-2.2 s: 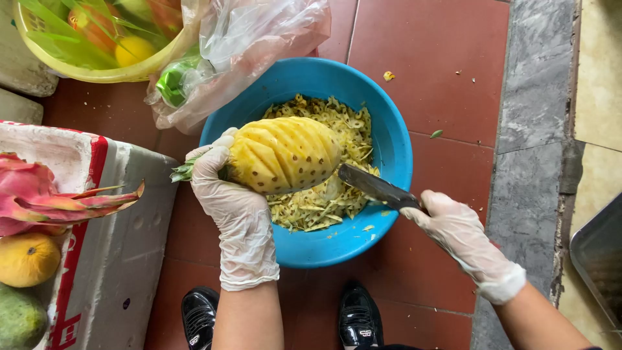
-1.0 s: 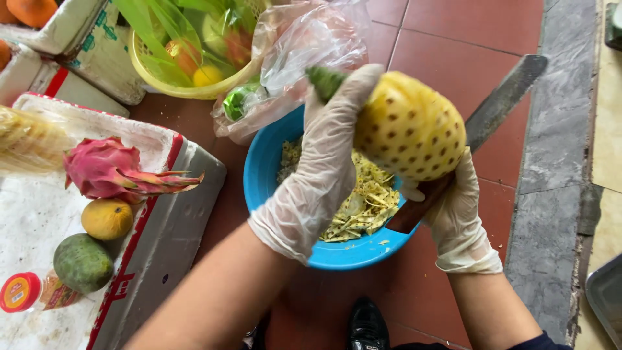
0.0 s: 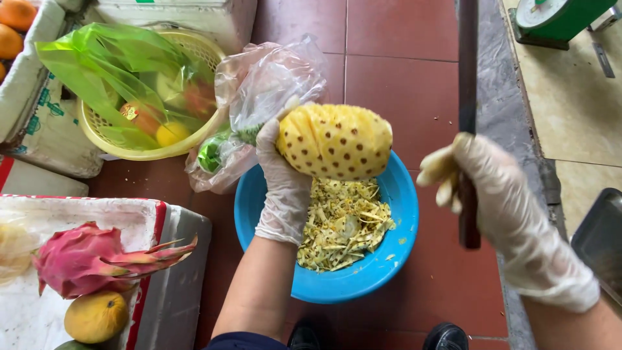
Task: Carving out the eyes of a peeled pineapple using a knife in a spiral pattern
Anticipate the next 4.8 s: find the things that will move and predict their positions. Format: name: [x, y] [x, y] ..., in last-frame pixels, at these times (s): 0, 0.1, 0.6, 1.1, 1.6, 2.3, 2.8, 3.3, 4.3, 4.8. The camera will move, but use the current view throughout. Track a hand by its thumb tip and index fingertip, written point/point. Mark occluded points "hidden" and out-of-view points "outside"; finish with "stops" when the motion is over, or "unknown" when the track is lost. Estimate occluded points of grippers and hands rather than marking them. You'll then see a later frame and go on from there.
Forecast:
peeled pineapple: [333, 142] [330, 152] [310, 171] [320, 165] [323, 158] [340, 153] [334, 151] [336, 151] [340, 153] [318, 145]
wooden-handled knife: [467, 117] [435, 152] [355, 211] [354, 199] [354, 188] [365, 179] [392, 185] [386, 179] [410, 175] [379, 218]
left hand: [275, 124]/[288, 110] [279, 133]/[289, 117] [256, 158]/[265, 143] [269, 152]/[276, 139] [273, 146]/[280, 131] [285, 138]/[297, 120] [283, 136]/[300, 119] [285, 130]/[293, 116] [294, 133]/[305, 113] [269, 134]/[281, 113]
right hand: [457, 138]/[424, 168] [429, 169]/[404, 198] [356, 244]/[368, 251] [358, 230]/[366, 237] [356, 213]/[366, 232] [370, 210]/[370, 223] [408, 195]/[381, 243] [394, 189]/[372, 233] [427, 183]/[385, 226] [385, 230]/[378, 264]

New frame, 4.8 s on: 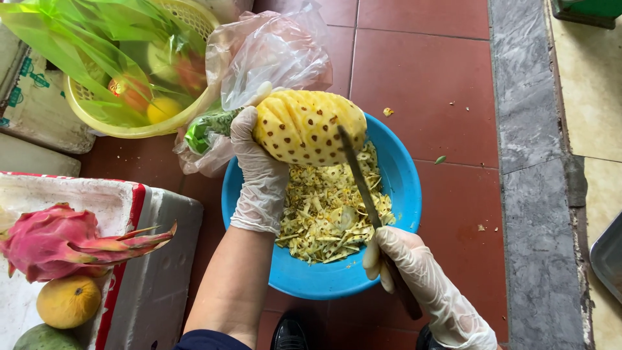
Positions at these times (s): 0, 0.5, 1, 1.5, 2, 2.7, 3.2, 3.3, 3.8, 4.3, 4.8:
peeled pineapple: [308, 127] [309, 133] [330, 146] [328, 144] [325, 141] [330, 144] [344, 146] [345, 149] [337, 142] [339, 144] [348, 152]
wooden-handled knife: [373, 214] [389, 202] [380, 183] [381, 192] [352, 193] [352, 189] [354, 178] [372, 187] [378, 185] [376, 188] [380, 184]
left hand: [250, 112]/[267, 89] [252, 117]/[269, 94] [278, 122]/[294, 100] [274, 124]/[291, 104] [267, 125]/[283, 105] [273, 126]/[289, 105] [287, 125]/[300, 102] [288, 125]/[300, 105] [283, 121]/[298, 103] [284, 123]/[299, 106] [296, 130]/[311, 111]
right hand: [379, 228]/[369, 264] [406, 205]/[374, 256] [395, 186]/[364, 239] [381, 210]/[369, 245] [352, 216]/[357, 244] [352, 210]/[353, 244] [350, 203]/[352, 221] [362, 206]/[355, 233] [390, 191]/[363, 244] [388, 194]/[358, 245] [392, 190]/[359, 245]

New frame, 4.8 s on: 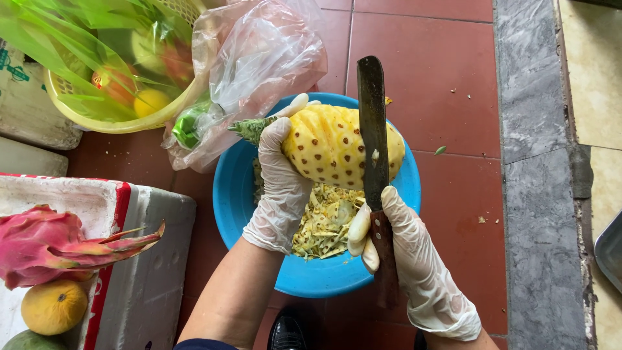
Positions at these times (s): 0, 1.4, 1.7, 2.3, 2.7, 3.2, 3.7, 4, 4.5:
peeled pineapple: [342, 146] [335, 140] [339, 142] [346, 141] [336, 142] [342, 145] [351, 149] [351, 150] [314, 145]
wooden-handled knife: [376, 181] [349, 190] [349, 187] [359, 170] [371, 189] [369, 186] [372, 176] [379, 173] [398, 217]
left hand: [284, 123]/[301, 102] [280, 123]/[293, 104] [284, 125]/[298, 103] [302, 122]/[309, 90] [281, 120]/[294, 104] [286, 122]/[302, 104] [297, 119]/[306, 95] [308, 130]/[317, 107] [260, 129]/[275, 113]
right hand: [388, 187]/[354, 245] [350, 209]/[351, 243] [348, 206]/[347, 240] [354, 193]/[338, 223] [385, 196]/[352, 248] [384, 192]/[350, 243] [382, 171]/[349, 223] [398, 173]/[368, 229] [393, 204]/[381, 236]

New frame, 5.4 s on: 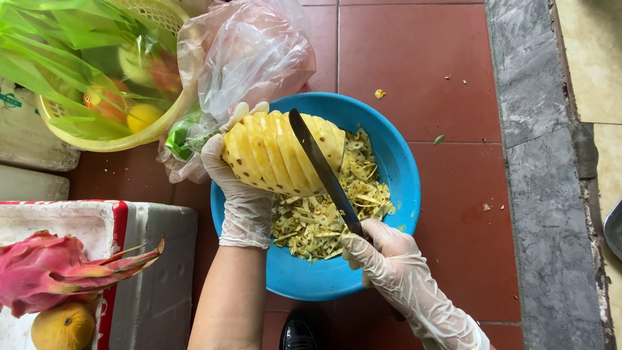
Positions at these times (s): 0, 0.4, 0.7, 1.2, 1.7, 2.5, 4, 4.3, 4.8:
peeled pineapple: [283, 153] [286, 153] [287, 156] [292, 154] [286, 155] [297, 159] [309, 164] [313, 167] [319, 173]
wooden-handled knife: [343, 204] [344, 201] [344, 201] [373, 200] [366, 207] [403, 186] [384, 205] [383, 205] [380, 202]
left hand: [220, 137]/[245, 111] [219, 142]/[245, 108] [220, 143]/[246, 110] [228, 143]/[253, 111] [228, 142]/[253, 112] [233, 141]/[259, 113] [258, 143]/[286, 129] [262, 144]/[291, 131] [270, 145]/[294, 134]
right hand: [347, 232]/[354, 260] [350, 232]/[348, 260] [348, 233]/[342, 262] [379, 225]/[347, 267] [383, 215]/[353, 276] [416, 200]/[377, 245] [403, 211]/[380, 274] [403, 211]/[381, 275] [399, 200]/[380, 267]

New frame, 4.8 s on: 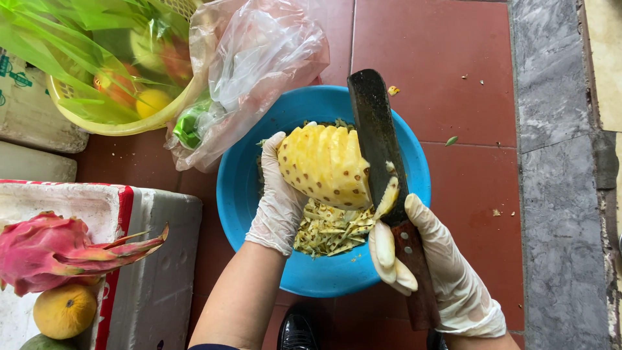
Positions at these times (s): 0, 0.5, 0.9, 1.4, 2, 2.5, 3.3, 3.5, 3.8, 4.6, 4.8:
peeled pineapple: [327, 165] [309, 154] [285, 161] [281, 171] [290, 176] [291, 178] [291, 181] [293, 181] [296, 180] [300, 184] [303, 189]
wooden-handled knife: [391, 197] [380, 206] [408, 190] [414, 223] [468, 213] [342, 206] [334, 206] [335, 206] [333, 196] [347, 221] [339, 217]
left hand: [279, 134]/[303, 125] [265, 136]/[281, 132] [238, 149]/[256, 143] [234, 162]/[254, 153] [237, 165]/[257, 158] [237, 167]/[259, 159] [237, 167]/[257, 159] [240, 167]/[258, 160] [236, 166]/[260, 152] [248, 166]/[270, 162] [249, 166]/[271, 161]
right hand: [410, 197]/[387, 264] [388, 219]/[377, 255] [400, 207]/[413, 223] [426, 240]/[451, 244] [479, 238]/[468, 259] [342, 232]/[356, 244] [342, 228]/[348, 257] [340, 227]/[346, 256] [335, 217]/[338, 248] [359, 231]/[348, 286] [352, 226]/[339, 281]

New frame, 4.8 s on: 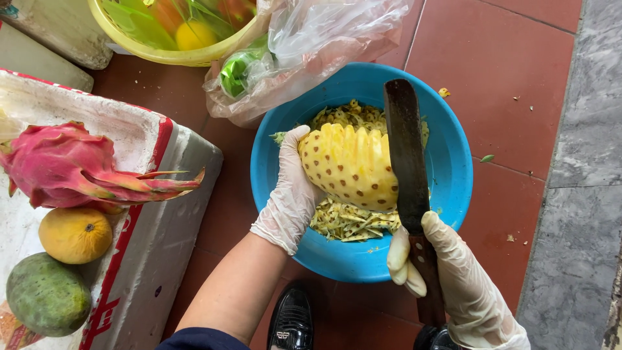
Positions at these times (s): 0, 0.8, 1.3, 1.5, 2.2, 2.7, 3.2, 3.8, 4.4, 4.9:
peeled pineapple: [352, 166] [342, 155] [340, 154] [341, 154] [350, 158] [347, 159] [349, 163] [355, 166] [342, 154] [344, 155]
wooden-handled knife: [413, 202] [391, 211] [388, 207] [388, 207] [386, 187] [414, 212] [412, 213] [402, 194] [384, 206] [380, 203]
left hand: [305, 128]/[323, 129] [294, 127]/[313, 129] [292, 127]/[313, 130] [293, 128]/[312, 131] [302, 132]/[314, 135] [302, 132]/[318, 137] [305, 131]/[323, 135] [305, 133]/[316, 138] [289, 128]/[296, 136] [292, 130]/[299, 136]
right hand: [432, 215]/[393, 267] [398, 237]/[394, 253] [394, 233]/[392, 243] [394, 233]/[394, 248] [381, 209]/[386, 233] [429, 226]/[400, 270] [424, 224]/[400, 272] [408, 204]/[387, 247] [387, 226]/[384, 246] [382, 219]/[382, 250]

